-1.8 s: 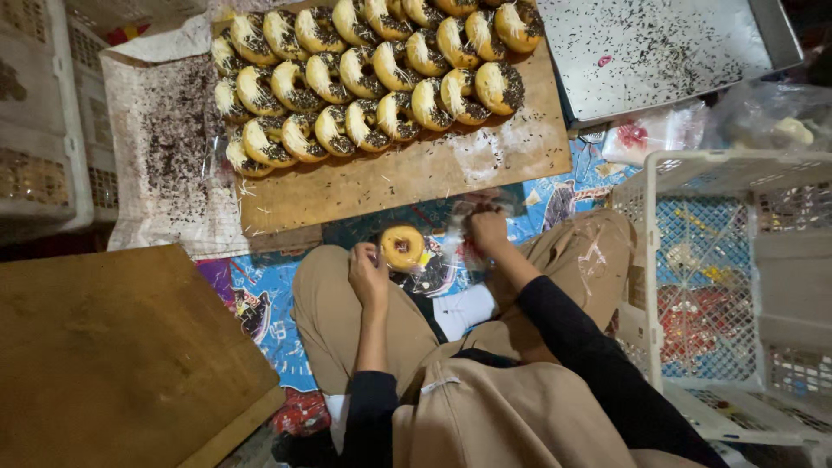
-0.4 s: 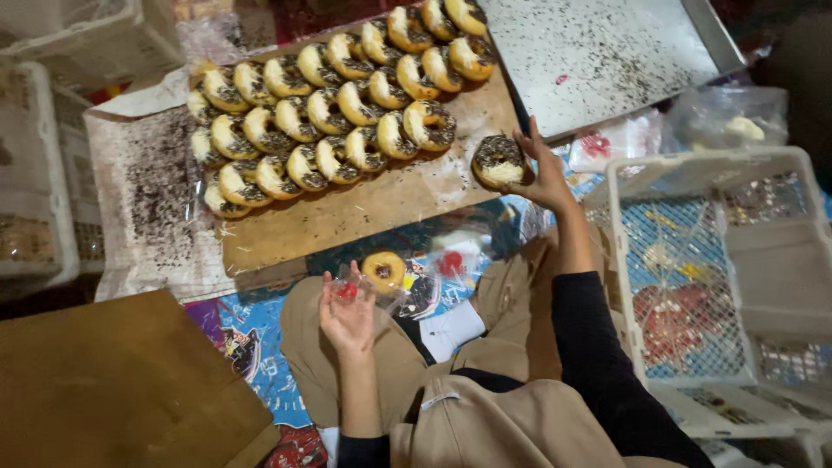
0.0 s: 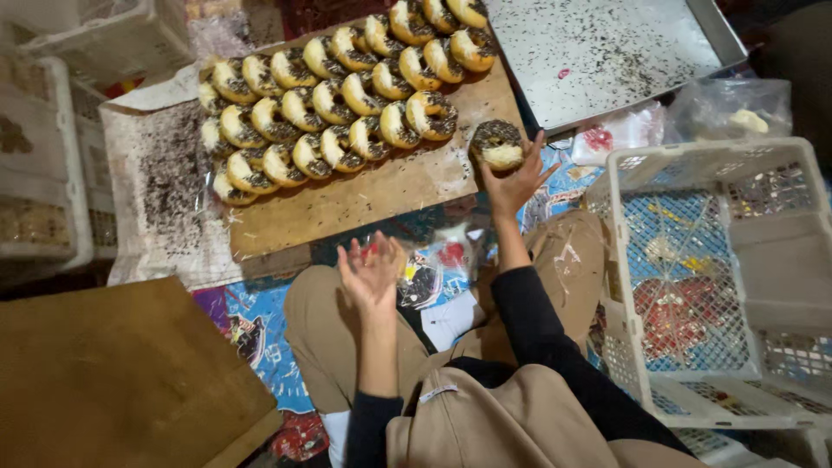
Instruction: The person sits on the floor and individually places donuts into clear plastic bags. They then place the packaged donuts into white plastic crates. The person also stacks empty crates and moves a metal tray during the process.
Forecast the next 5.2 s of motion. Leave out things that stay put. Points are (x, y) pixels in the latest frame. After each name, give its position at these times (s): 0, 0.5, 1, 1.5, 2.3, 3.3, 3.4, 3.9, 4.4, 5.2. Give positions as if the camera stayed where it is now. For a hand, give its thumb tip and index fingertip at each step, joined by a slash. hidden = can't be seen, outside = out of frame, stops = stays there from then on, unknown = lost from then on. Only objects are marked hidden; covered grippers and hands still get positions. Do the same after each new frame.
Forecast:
cheese and chocolate sprinkle donut: (498, 146) (434, 261) (397, 245) (446, 289) (435, 259) (383, 270) (387, 261) (383, 267) (348, 325) (696, 201)
stack of bagged donuts: (376, 268) (376, 268) (376, 268) (376, 268) (376, 268) (376, 268) (376, 268) (367, 291) (344, 361) (662, 202)
clear plastic bag with red logo: (373, 252) (400, 243) (379, 250) (442, 289) (432, 264) (384, 272) (388, 263) (384, 267) (350, 325) (696, 202)
left hand: (340, 253)/(353, 247) (380, 245)/(390, 230) (384, 259)/(386, 211) (423, 259)/(421, 253) (418, 291)/(413, 283) (364, 287)/(355, 299) (373, 258)/(362, 267) (387, 278)/(361, 247) (388, 392)/(312, 330) (399, 320)/(403, 266)
right hand: (474, 161)/(546, 133) (432, 281)/(469, 214) (418, 267)/(456, 207) (453, 273)/(425, 220) (451, 290)/(438, 284) (394, 278)/(406, 290) (401, 263)/(416, 264) (378, 284)/(376, 262) (376, 380)/(359, 305) (633, 209)/(688, 185)

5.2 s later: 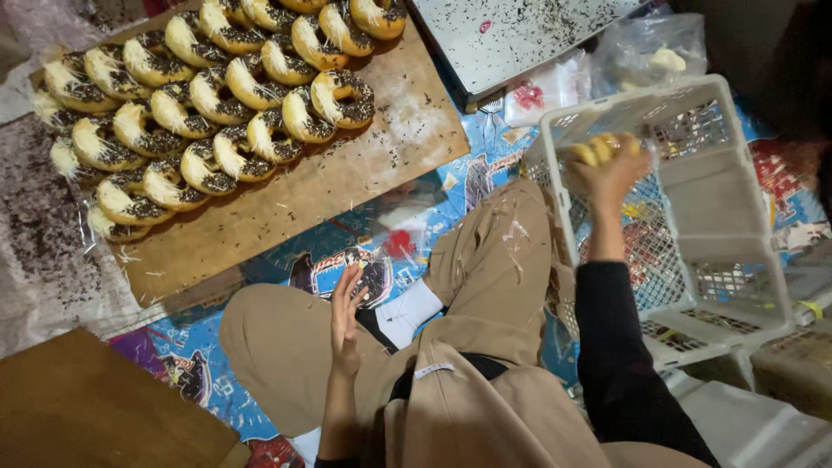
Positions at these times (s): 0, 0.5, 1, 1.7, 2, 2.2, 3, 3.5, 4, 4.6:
cheese and chocolate sprinkle donut: (627, 147) (587, 160) stops
cheese and chocolate sprinkle donut: (343, 99) (343, 99) (343, 99) (343, 99) (337, 94) (377, 109) (362, 232) (312, 287) (365, 276) (360, 291)
stack of bagged donuts: (595, 153) (570, 163) stops
clear plastic bag with red logo: hidden (397, 243) (401, 238) (341, 259) (289, 277) (286, 299) (295, 270) (299, 287) (365, 277) (360, 293)
left hand: (347, 334)/(343, 269) (317, 317)/(316, 300) (318, 328)/(315, 319) (317, 251)/(315, 235) (254, 280)/(266, 270) (246, 311)/(269, 286) (264, 281)/(277, 251) (291, 284)/(283, 241) (337, 275)/(305, 262) (371, 321)/(357, 324)
right hand: (570, 162)/(618, 131) (479, 192)/(482, 185) (395, 211)/(396, 206) (377, 280)/(353, 246) (327, 108)/(373, 54) (374, 128)/(405, 56) (377, 248)/(402, 165) (343, 306)/(339, 231) (368, 286)/(360, 232) (389, 320)/(375, 308)

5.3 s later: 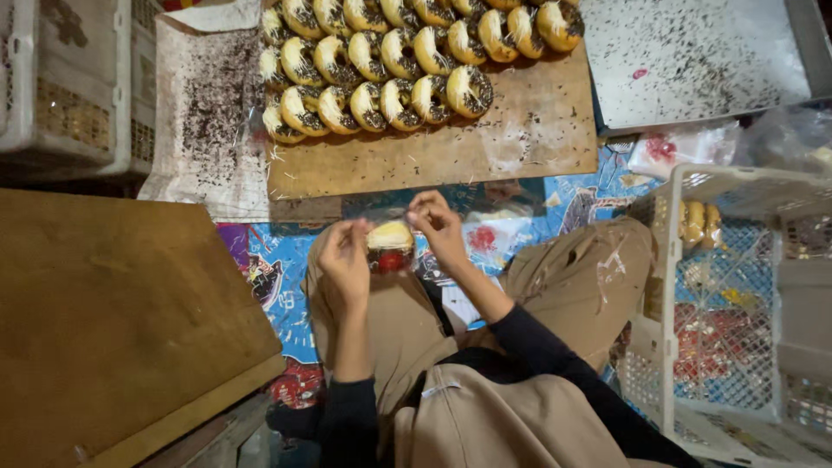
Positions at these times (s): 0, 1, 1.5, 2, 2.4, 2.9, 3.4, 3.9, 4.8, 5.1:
cheese and chocolate sprinkle donut: (389, 246) (421, 216) stops
cheese and chocolate sprinkle donut: (469, 91) (469, 91) (469, 91) (496, 130) (481, 145) (427, 229) (456, 241) (472, 247) (407, 254) (386, 294)
clear plastic bag with red logo: (390, 250) (421, 216) stops
clear plastic bag with red logo: (485, 238) (484, 234) (410, 217) (358, 244) (379, 224) (415, 225) (451, 242) (469, 247) (406, 257) (386, 296)
left hand: (363, 229)/(362, 230) (474, 239)/(452, 213) (380, 204)/(389, 196) (326, 241)/(342, 229) (343, 225)/(368, 209) (391, 225)/(393, 190) (429, 233)/(407, 206) (458, 268)/(449, 269) (383, 222)/(380, 223) (367, 293)/(360, 308)
right hand: (413, 231)/(416, 232) (495, 243)/(486, 237) (441, 238)/(435, 198) (501, 148)/(538, 82) (464, 167)/(522, 107) (432, 256)/(477, 182) (465, 248)/(493, 194) (478, 265)/(467, 247) (431, 242)/(430, 223) (410, 295)/(414, 306)

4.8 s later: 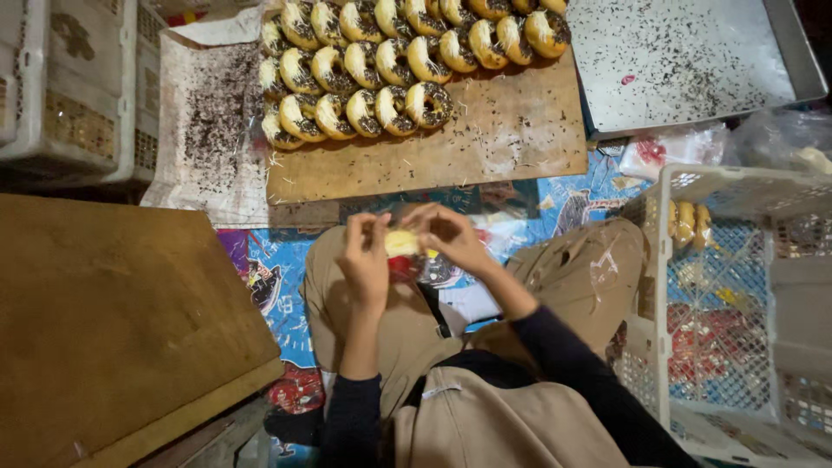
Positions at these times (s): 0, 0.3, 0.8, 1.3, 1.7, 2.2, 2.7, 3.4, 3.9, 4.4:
cheese and chocolate sprinkle donut: (402, 254) (383, 297) (414, 223) stops
cheese and chocolate sprinkle donut: (428, 105) (428, 105) (428, 105) (428, 105) (428, 106) (485, 136) (444, 233) (396, 212) (428, 222) (454, 230)
clear plastic bag with red logo: (402, 257) (383, 299) (414, 225) stops
clear plastic bag with red logo: hidden (481, 240) (483, 234) (512, 219) (324, 222) (357, 233) (393, 226) (385, 209) (422, 223) (451, 233)
left hand: (379, 224)/(376, 225) (365, 296)/(358, 312) (402, 231)/(392, 225) (521, 262)/(531, 251) (302, 226)/(313, 222) (328, 238)/(354, 221) (366, 224)/(391, 194) (406, 228)/(399, 176) (432, 237)/(429, 204) (416, 232)/(407, 209)
right hand: (427, 244)/(426, 225) (407, 299)/(412, 310) (486, 218)/(492, 216) (498, 246)/(497, 215) (410, 138)/(456, 103) (491, 173)/(527, 104) (455, 251)/(515, 180) (433, 232)/(464, 170) (445, 224)/(493, 179) (459, 249)/(449, 210)

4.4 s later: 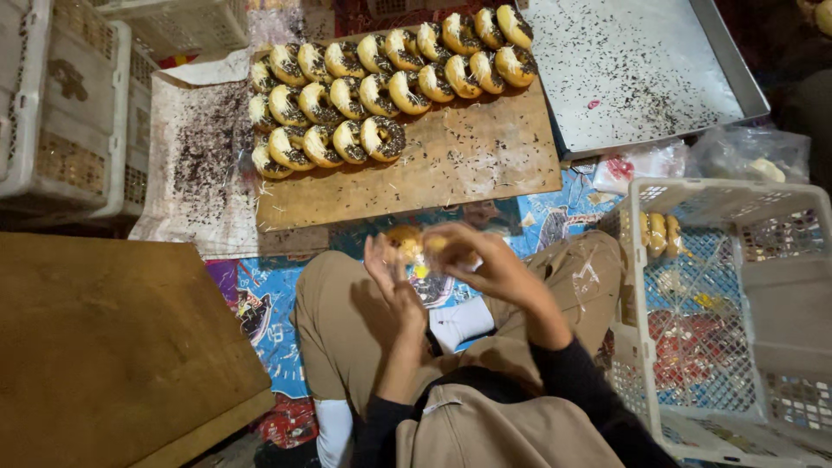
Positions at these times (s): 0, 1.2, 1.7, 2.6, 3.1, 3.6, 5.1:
cheese and chocolate sprinkle donut: (439, 247) (415, 272) (400, 279) (397, 239) stops
cheese and chocolate sprinkle donut: (382, 138) (382, 138) (382, 138) (382, 138) (382, 138) (382, 138) (403, 256)
clear plastic bag with red logo: (437, 251) (413, 275) (402, 282) (397, 239) stops
clear plastic bag with red logo: hidden hidden (470, 258) (472, 262) (470, 257) (361, 245) (394, 253)
left hand: (404, 254)/(394, 232) (407, 302)/(404, 290) (387, 298)/(383, 289) (377, 254)/(372, 259) (460, 248)/(452, 236) (333, 245)/(347, 234) (365, 256)/(373, 230)
right hand: (445, 267)/(434, 230) (433, 295)/(423, 291) (494, 242)/(477, 217) (475, 243)/(482, 223) (483, 266)/(474, 258) (401, 251)/(390, 229) (416, 282)/(437, 217)

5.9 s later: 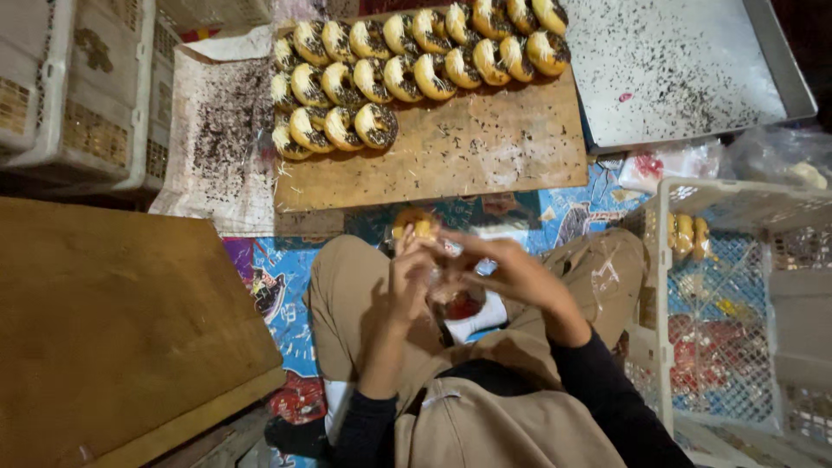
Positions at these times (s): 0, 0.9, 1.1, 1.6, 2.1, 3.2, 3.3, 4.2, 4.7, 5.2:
cheese and chocolate sprinkle donut: hidden hidden hidden hidden (405, 275) (716, 242) (752, 245) (719, 231) stops
cheese and chocolate sprinkle donut: hidden hidden hidden hidden (406, 264) (737, 239) (773, 245) (737, 233) stops
cheese and chocolate sprinkle donut: (415, 225) (415, 225) (414, 231) (412, 245) (410, 256) (750, 242) (787, 251) (753, 238) stops
cheese and chocolate sprinkle donut: (458, 294) (391, 283) (377, 256) (410, 236) (415, 240) (773, 240) (812, 250) (769, 242) stops
clear plastic bag with red logo: (456, 291) (390, 288) (377, 256) (410, 238) (415, 240) (773, 240) (813, 250) (769, 242) stops
clear plastic bag with red logo: hidden hidden (486, 251) (486, 251) (486, 251) (486, 251) (486, 251) (486, 251) (492, 248) (509, 226)
left hand: (432, 264)/(433, 248) (365, 243)/(367, 245) (349, 244)/(351, 247) (394, 236)/(380, 235) (406, 256)/(395, 234) (520, 293)/(508, 228) (512, 274)/(506, 230) (423, 277)/(422, 268) (413, 284)/(413, 277) (524, 270)/(530, 255)
right hand: (462, 279)/(446, 230) (470, 269)/(457, 237) (404, 241)/(404, 244) (423, 244)/(433, 254) (409, 262)/(419, 235) (684, 257)/(740, 234) (721, 244)/(783, 232) (588, 247)/(596, 238) (490, 227)/(498, 223) (483, 268)/(488, 236)

